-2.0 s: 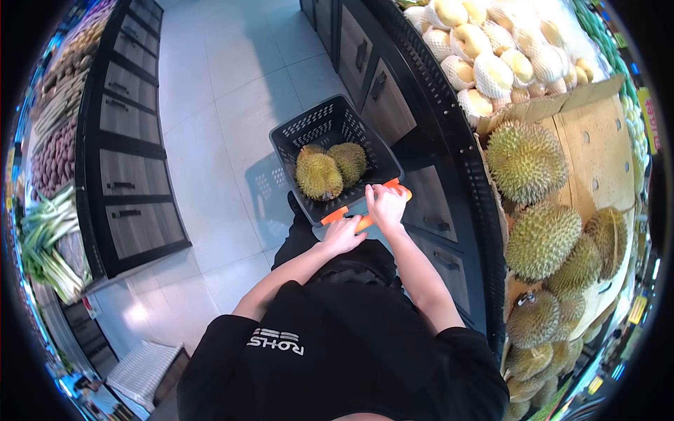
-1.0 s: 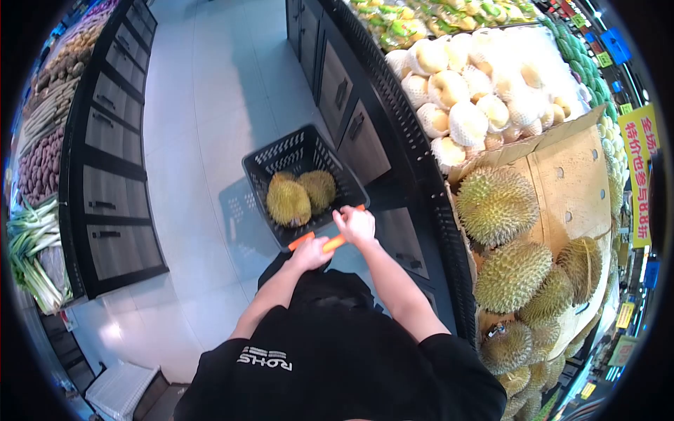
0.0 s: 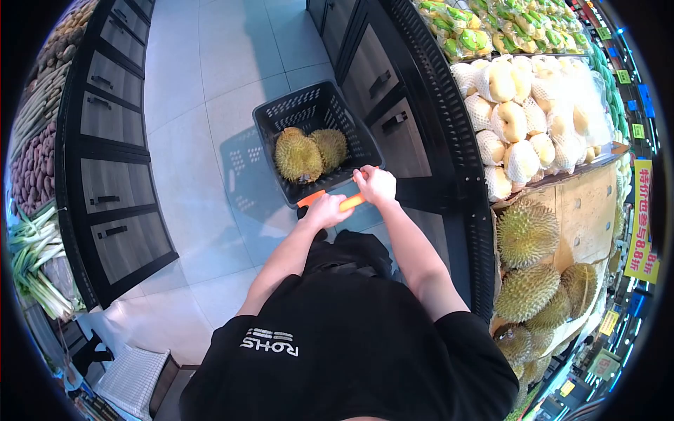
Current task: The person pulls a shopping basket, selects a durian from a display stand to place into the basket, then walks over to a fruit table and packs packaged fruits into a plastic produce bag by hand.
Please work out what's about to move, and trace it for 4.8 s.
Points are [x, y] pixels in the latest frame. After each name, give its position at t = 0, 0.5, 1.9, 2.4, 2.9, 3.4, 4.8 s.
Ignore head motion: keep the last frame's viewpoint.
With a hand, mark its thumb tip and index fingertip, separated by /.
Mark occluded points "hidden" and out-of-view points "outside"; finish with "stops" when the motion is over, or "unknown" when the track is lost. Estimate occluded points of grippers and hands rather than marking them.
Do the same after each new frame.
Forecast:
black shopping basket with orange handle: [318, 143] [311, 121] [308, 34] [276, 14] [267, 2] outside outside
left hand: [352, 211]/[342, 207] [348, 189]/[332, 191] [305, 79]/[297, 89] [290, 55]/[286, 67] [281, 39]/[278, 52] [275, 27]/[272, 38] [262, 5]/[260, 10]
right hand: [355, 172]/[362, 173] [348, 154]/[355, 157] [314, 66]/[318, 72] [303, 39]/[308, 47] [294, 27]/[301, 35] [288, 14]/[294, 21] outside

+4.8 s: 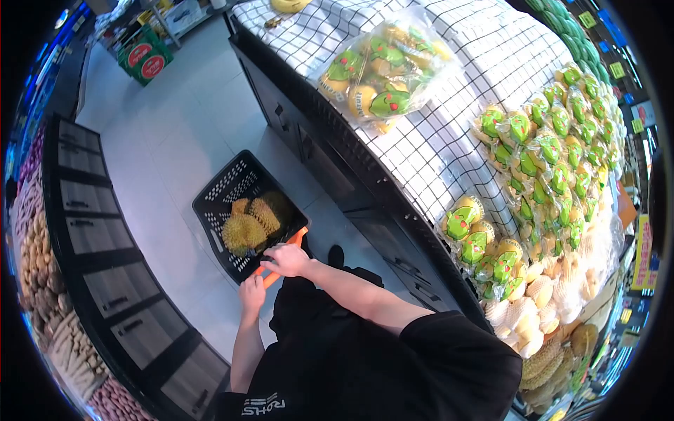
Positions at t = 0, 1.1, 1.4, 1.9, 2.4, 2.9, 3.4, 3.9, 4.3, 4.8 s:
black shopping basket with orange handle: [250, 216] [238, 204] [236, 204] [234, 203] [232, 181] stops
pear pack with green cartoon print: hidden hidden hidden hidden hidden [423, 42] [441, 36] [484, 66] [455, 87] [477, 170]
left hand: [259, 278]/[259, 280] [250, 245]/[249, 253] [279, 237]/[272, 239] [273, 227]/[268, 238] [366, 55]/[354, 35] [407, 35]/[392, 23] [388, 28]/[391, 27] [395, 32]/[397, 33] [454, 82]/[448, 65] [479, 171]/[482, 138]
right hand: [264, 264]/[268, 255] [263, 248]/[265, 238] [275, 246]/[270, 231] [316, 179]/[310, 186] [470, 92]/[471, 80] [423, 46]/[431, 57] [435, 60]/[461, 39] [466, 68]/[491, 85] [429, 99]/[477, 99] [471, 185]/[484, 182]

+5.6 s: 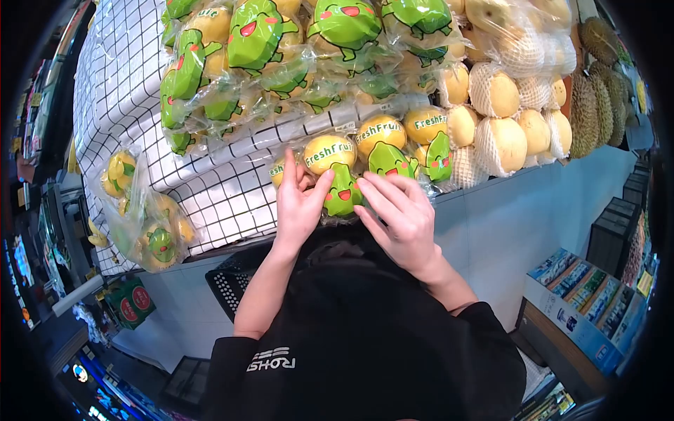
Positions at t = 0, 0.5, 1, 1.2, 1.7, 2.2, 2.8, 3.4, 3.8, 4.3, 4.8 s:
pear pack with green cartoon print: [119, 174] [119, 174] [119, 174] [119, 174] [119, 174] [119, 174] [119, 174] [114, 180] [87, 180] [160, 257] [256, 219]
left hand: [327, 173]/[286, 148] [337, 167]/[289, 140] [342, 182]/[296, 148] [345, 182]/[309, 143] [322, 182]/[303, 152] [276, 211]/[266, 182] [116, 223]/[105, 216] [116, 228]/[110, 221] [117, 227]/[111, 219] [134, 263]/[128, 211] [248, 210]/[224, 180]
right hand: [362, 212]/[363, 183] [358, 188]/[369, 146] [352, 191]/[344, 156] [349, 189]/[342, 156] [340, 204]/[329, 164] [318, 208]/[316, 166] [112, 207]/[104, 202] [122, 181]/[109, 166] [90, 192]/[83, 164] [165, 229]/[145, 244] [266, 243]/[279, 195]

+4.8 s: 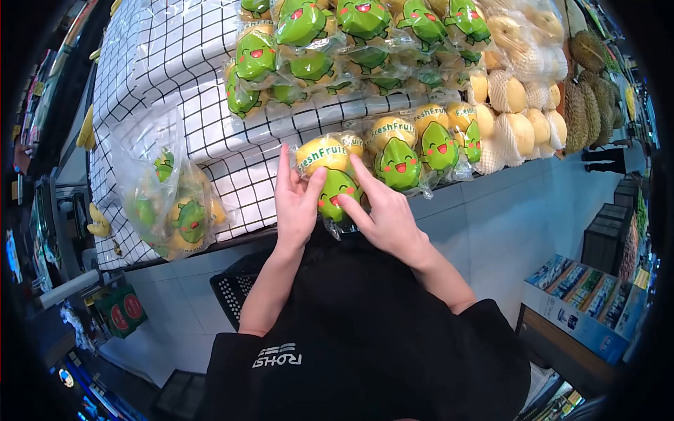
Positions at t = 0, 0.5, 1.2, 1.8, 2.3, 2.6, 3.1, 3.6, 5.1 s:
pear pack with green cartoon print: [330, 179] [355, 157] [357, 154] [352, 158] stops
left hand: [322, 170]/[286, 146] [357, 155]/[324, 130] [353, 154]/[331, 124] [317, 181]/[302, 155] [149, 235]/[127, 238] [157, 224]/[132, 231] [155, 236]/[139, 227] [160, 233]/[133, 238] [197, 274]/[178, 238]
right hand: [342, 201]/[359, 154] [362, 196]/[368, 150] [358, 191]/[364, 144] [344, 195]/[345, 152] [142, 166]/[136, 161] [143, 197]/[143, 184] [144, 178]/[139, 180] [147, 225]/[130, 197] [223, 225]/[242, 162]

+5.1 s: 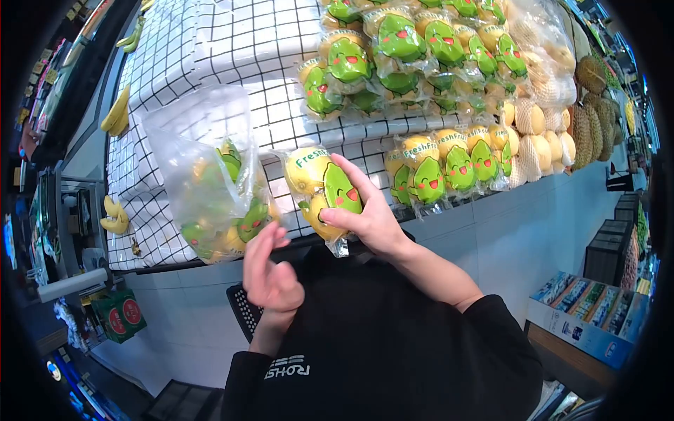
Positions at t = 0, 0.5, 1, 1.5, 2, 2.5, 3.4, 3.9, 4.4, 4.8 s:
pear pack with green cartoon print: [324, 193] [353, 201] [371, 177] [372, 177] [371, 183] stops
pear pack with green cartoon print: hidden hidden hidden hidden hidden hidden [214, 170] [205, 122] [317, 182] [330, 203]
left hand: [286, 270]/[264, 229] [356, 195]/[332, 171] [376, 174]/[365, 167] [374, 175]/[356, 171] [368, 182]/[343, 159] [351, 197]/[334, 175] [224, 220]/[202, 212] [225, 224]/[207, 214] [250, 258]/[231, 236] [331, 207]/[304, 185]
right hand: [322, 216]/[332, 158] [351, 242]/[370, 180] [371, 232]/[380, 191] [367, 224]/[379, 184] [405, 190]/[410, 165] [358, 195]/[352, 173] [227, 175]/[217, 157] [205, 145]/[218, 117] [314, 215]/[326, 158] [335, 236]/[352, 187]

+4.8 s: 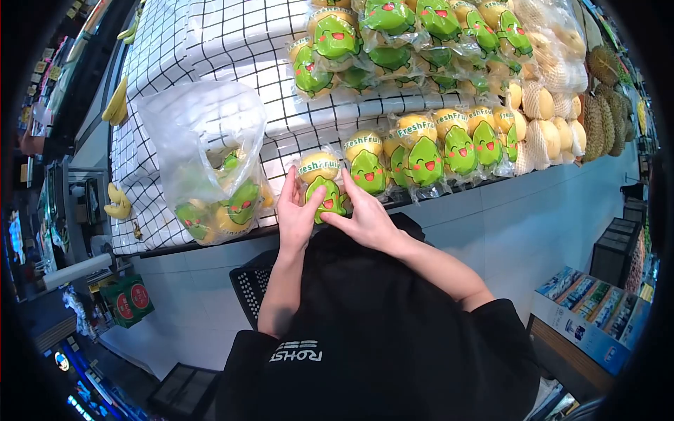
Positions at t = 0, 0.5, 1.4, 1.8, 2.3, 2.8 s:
pear pack with green cartoon print: [321, 184] [325, 172] [327, 171] [323, 178] stops
left hand: [321, 188]/[295, 165] [325, 174]/[302, 152] [321, 173]/[311, 159] [301, 194]/[292, 180] [208, 224]/[186, 218] [199, 224]/[186, 209]
right hand: [324, 218]/[343, 167] [345, 195]/[340, 168] unknown

